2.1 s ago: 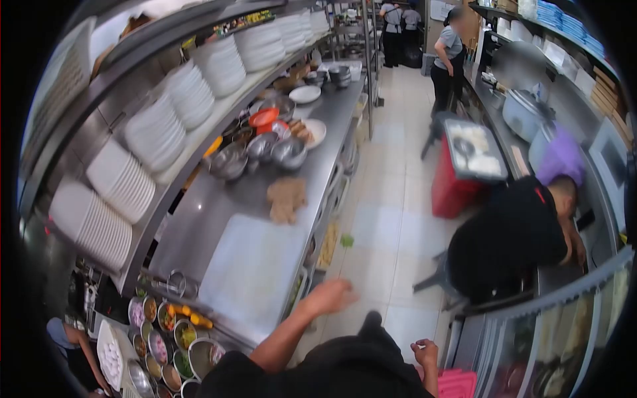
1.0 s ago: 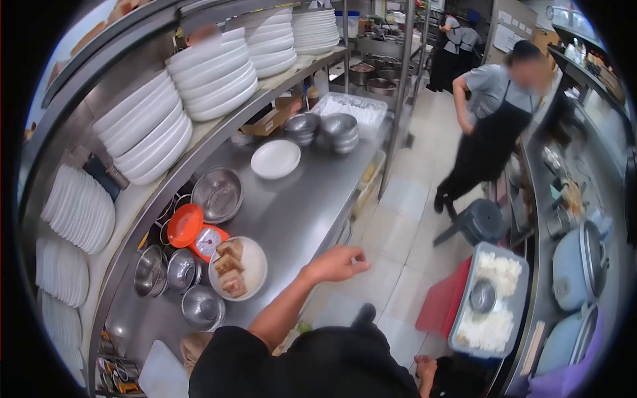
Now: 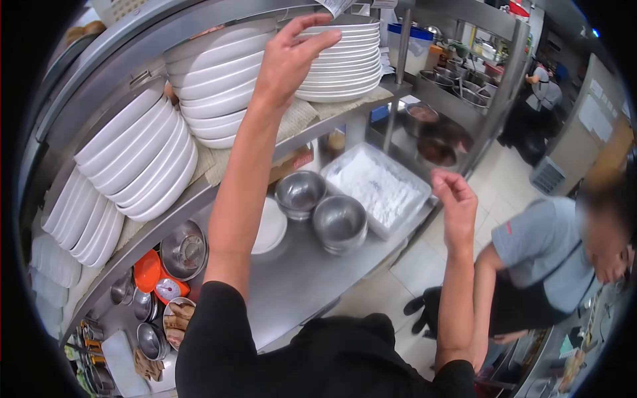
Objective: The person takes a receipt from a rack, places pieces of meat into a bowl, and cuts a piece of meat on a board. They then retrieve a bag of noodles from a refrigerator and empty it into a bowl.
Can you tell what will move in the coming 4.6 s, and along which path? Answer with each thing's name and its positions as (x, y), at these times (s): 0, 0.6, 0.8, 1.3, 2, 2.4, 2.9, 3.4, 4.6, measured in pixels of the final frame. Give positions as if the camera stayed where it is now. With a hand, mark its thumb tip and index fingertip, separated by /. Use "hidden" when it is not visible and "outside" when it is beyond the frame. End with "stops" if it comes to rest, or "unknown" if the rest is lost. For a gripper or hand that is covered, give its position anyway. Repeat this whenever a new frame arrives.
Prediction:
white printed receipt: (335, 6) (335, 2) (333, 12) (359, 31) (383, 26) (368, 30) (368, 44) hidden hidden
white printed receipt: (384, 3) (384, 3) (384, 3) (384, 3) (384, 3) (384, 3) (384, 3) outside (421, 27)
left hand: (337, 35)/(332, 21) outside/(325, 4) outside/(317, 10) (339, 6)/(349, 28) (357, 31)/(365, 54) (381, 17)/(373, 22) (392, 2)/(376, 6) (382, 9)/outside (255, 264)/(245, 257)
right hand: (437, 180)/(435, 175) (424, 61)/(420, 59) (405, 46)/(399, 44) (385, 10)/(357, 15) (387, 17)/(383, 19) (369, 25)/(374, 25) (377, 31)/(372, 36) (374, 39)/(382, 38) (423, 24)/(423, 24)

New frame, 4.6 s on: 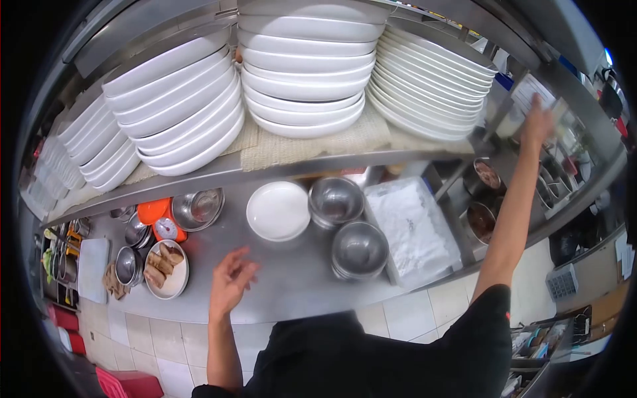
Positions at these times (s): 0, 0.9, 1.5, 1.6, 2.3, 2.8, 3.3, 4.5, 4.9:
large square slab of pork belly: (160, 264) (160, 264) (160, 264) (160, 264) (160, 264) (160, 264) (158, 261) (128, 258) (105, 254)
left hand: (254, 265)/(248, 251) (256, 302)/(258, 301) (239, 302)/(244, 302) (238, 302)/(243, 301) (229, 306)/(235, 307) (174, 345)/(179, 346) (160, 343)/(162, 342) (114, 268)/(112, 266) (111, 272)/(113, 272)
right hand: (536, 93)/(536, 91) (464, 66)/(466, 67) (471, 75)/(472, 76) (472, 77)/(473, 78) (487, 84)/(486, 85) (181, 259)/(173, 225) (160, 271)/(148, 254) (125, 270)/(120, 255) (104, 265)/(97, 254)

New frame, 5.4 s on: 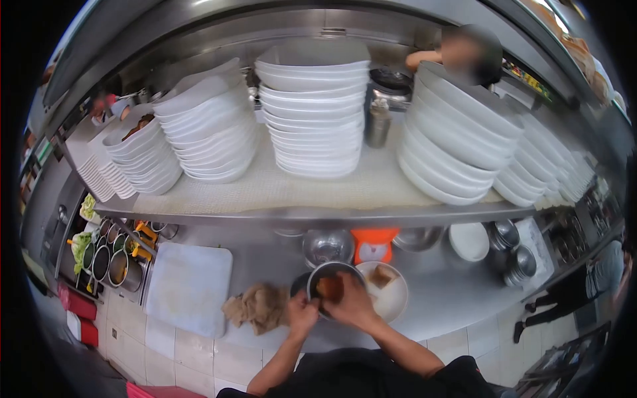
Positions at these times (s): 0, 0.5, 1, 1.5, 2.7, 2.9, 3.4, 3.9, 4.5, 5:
small steel bowl: (334, 289) (359, 296) (407, 292) (469, 295) (375, 358) (376, 350) (390, 327) (440, 300) (451, 290) (433, 315)
large square slab of pork belly: (330, 289) (354, 296) (417, 290) (468, 296) (372, 357) (373, 349) (387, 327) (436, 301) (449, 292) (431, 315)
small chunk of pork belly: (360, 302) (360, 302) (360, 302) (360, 302) (368, 303) (374, 300) hidden hidden hidden hidden
left hand: (316, 299)/(318, 298) (338, 306)/(340, 303) (393, 301)/(393, 293) (457, 303)/(456, 302) (367, 380)/(362, 378) (368, 371)/(364, 367) (377, 349)/(374, 346) (424, 317)/(422, 313) (435, 304)/(436, 302) (420, 332)/(417, 333)
right hand: (328, 304)/(341, 273) (362, 308)/(368, 277) (418, 305)/(433, 273) (506, 286)/(507, 282) (371, 305)/(364, 293) (378, 304)/(370, 296) (425, 294)/(425, 285) (575, 229)/(589, 214) unknown

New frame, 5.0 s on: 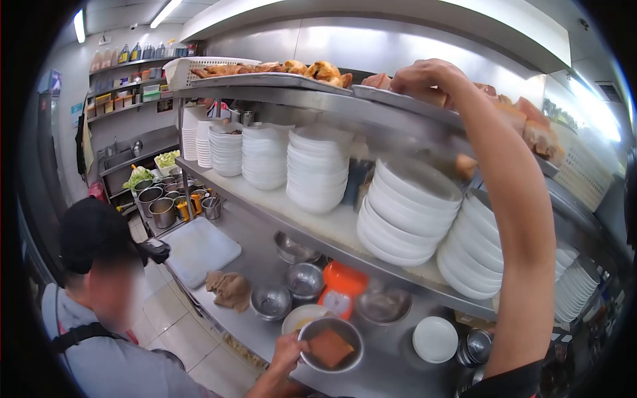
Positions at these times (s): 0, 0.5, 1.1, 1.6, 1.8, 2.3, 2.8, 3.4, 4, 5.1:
small steel bowl: (330, 345) (329, 349) (331, 350) (330, 350) (324, 348) (316, 356) (322, 369) (321, 380) (327, 379) (344, 383)
large square slab of pork belly: (330, 347) (329, 352) (333, 353) (331, 353) (324, 349) (313, 361) (317, 371) (322, 380) (327, 380) (344, 383)
thick block of pork belly: (426, 94) (428, 85) (423, 86) (420, 97) (413, 177) (332, 348) (329, 368) (383, 361) (379, 364) (392, 374)
left hand: (309, 347)/(306, 345) (305, 354)/(305, 350) (310, 356)/(308, 353) (308, 356)/(308, 352) (303, 351)/(301, 346) (299, 362)/(298, 361) (305, 376)/(303, 374) (302, 385)/(301, 381) (308, 384)/(307, 380) (325, 386)/(325, 380)
right hand: (399, 92)/(405, 89) (413, 75)/(417, 78) (436, 86)/(418, 66) (424, 115)/(418, 70) (401, 189)/(419, 130) (326, 365)/(336, 332) (342, 383)/(342, 349) (375, 371)/(391, 352) (375, 372)/(388, 354) (386, 381)/(401, 367)

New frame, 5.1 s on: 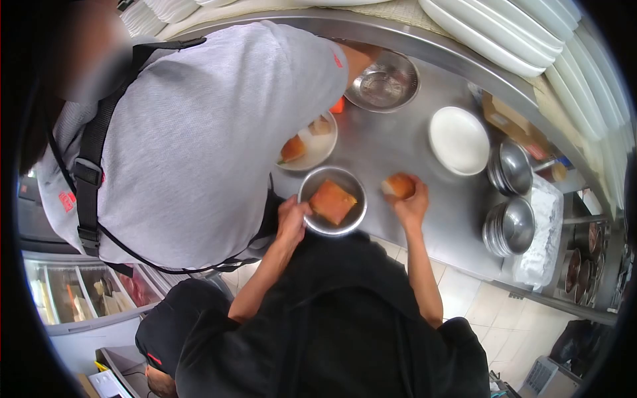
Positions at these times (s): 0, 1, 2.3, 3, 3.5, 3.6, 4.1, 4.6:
small steel bowl: (332, 201) (336, 193) (332, 191) (302, 200) (319, 193) (327, 192) (302, 194) (293, 195)
small steel bowl: (517, 225) (517, 225) (515, 223) (358, 156) (352, 161) stops
large square slab of pork belly: (332, 202) (340, 193) (330, 190) (297, 199) (299, 187) (306, 187) (341, 150) (335, 163)
thick block of pork belly: (399, 186) (417, 191) (406, 195) stops
left hand: (308, 209)/(308, 201) (313, 202)/(313, 191) (310, 199)/(309, 191) (281, 214)/(280, 203) (300, 206)/(299, 200) (304, 205)/(304, 201) (282, 208)/(283, 203) (274, 210)/(273, 204)
right hand: (388, 197)/(409, 176) (408, 200)/(428, 181) (513, 221)/(517, 229) (361, 186)/(357, 182) (316, 206)/(313, 169) (318, 206)/(319, 165) (348, 165)/(359, 134) (303, 122)/(315, 110)

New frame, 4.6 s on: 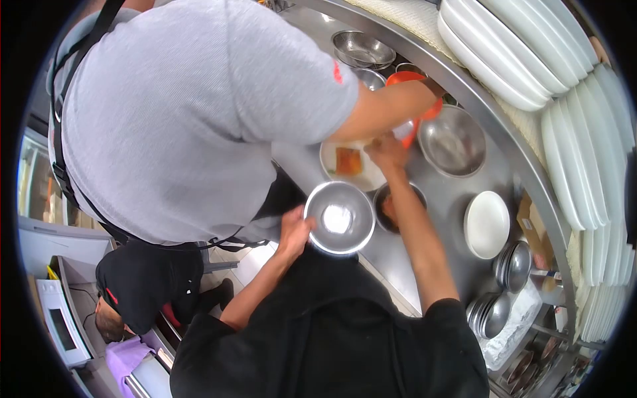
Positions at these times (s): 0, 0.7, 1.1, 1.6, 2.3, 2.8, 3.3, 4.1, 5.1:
small steel bowl: (339, 218) (321, 203) (332, 203) (309, 199) (311, 162) (296, 173) (297, 172) (284, 163) (271, 158)
small chunk of pork belly: (348, 160) (348, 160) (348, 160) (348, 160) (426, 168) (430, 221) (417, 214) (424, 205) (424, 205)
narrow piece of pork belly: (378, 146) (407, 164) (401, 205) (401, 200) (401, 200) (401, 200) (401, 200) (401, 200) hidden
left hand: (314, 223)/(316, 218) (297, 212)/(300, 202) (309, 209)/(311, 202) (285, 207)/(287, 197) (287, 172)/(287, 167) (276, 183)/(275, 181) (278, 185)/(278, 179) (266, 176)/(264, 173) (253, 169)/(253, 166)
right hand: (371, 146)/(386, 139) (405, 169)/(414, 158) (401, 231)/(410, 204) (357, 175)/(359, 141) (415, 182)/(433, 154) (425, 236)/(439, 208) (418, 228)/(417, 195) (403, 213)/(409, 203) (369, 189)/(381, 179)

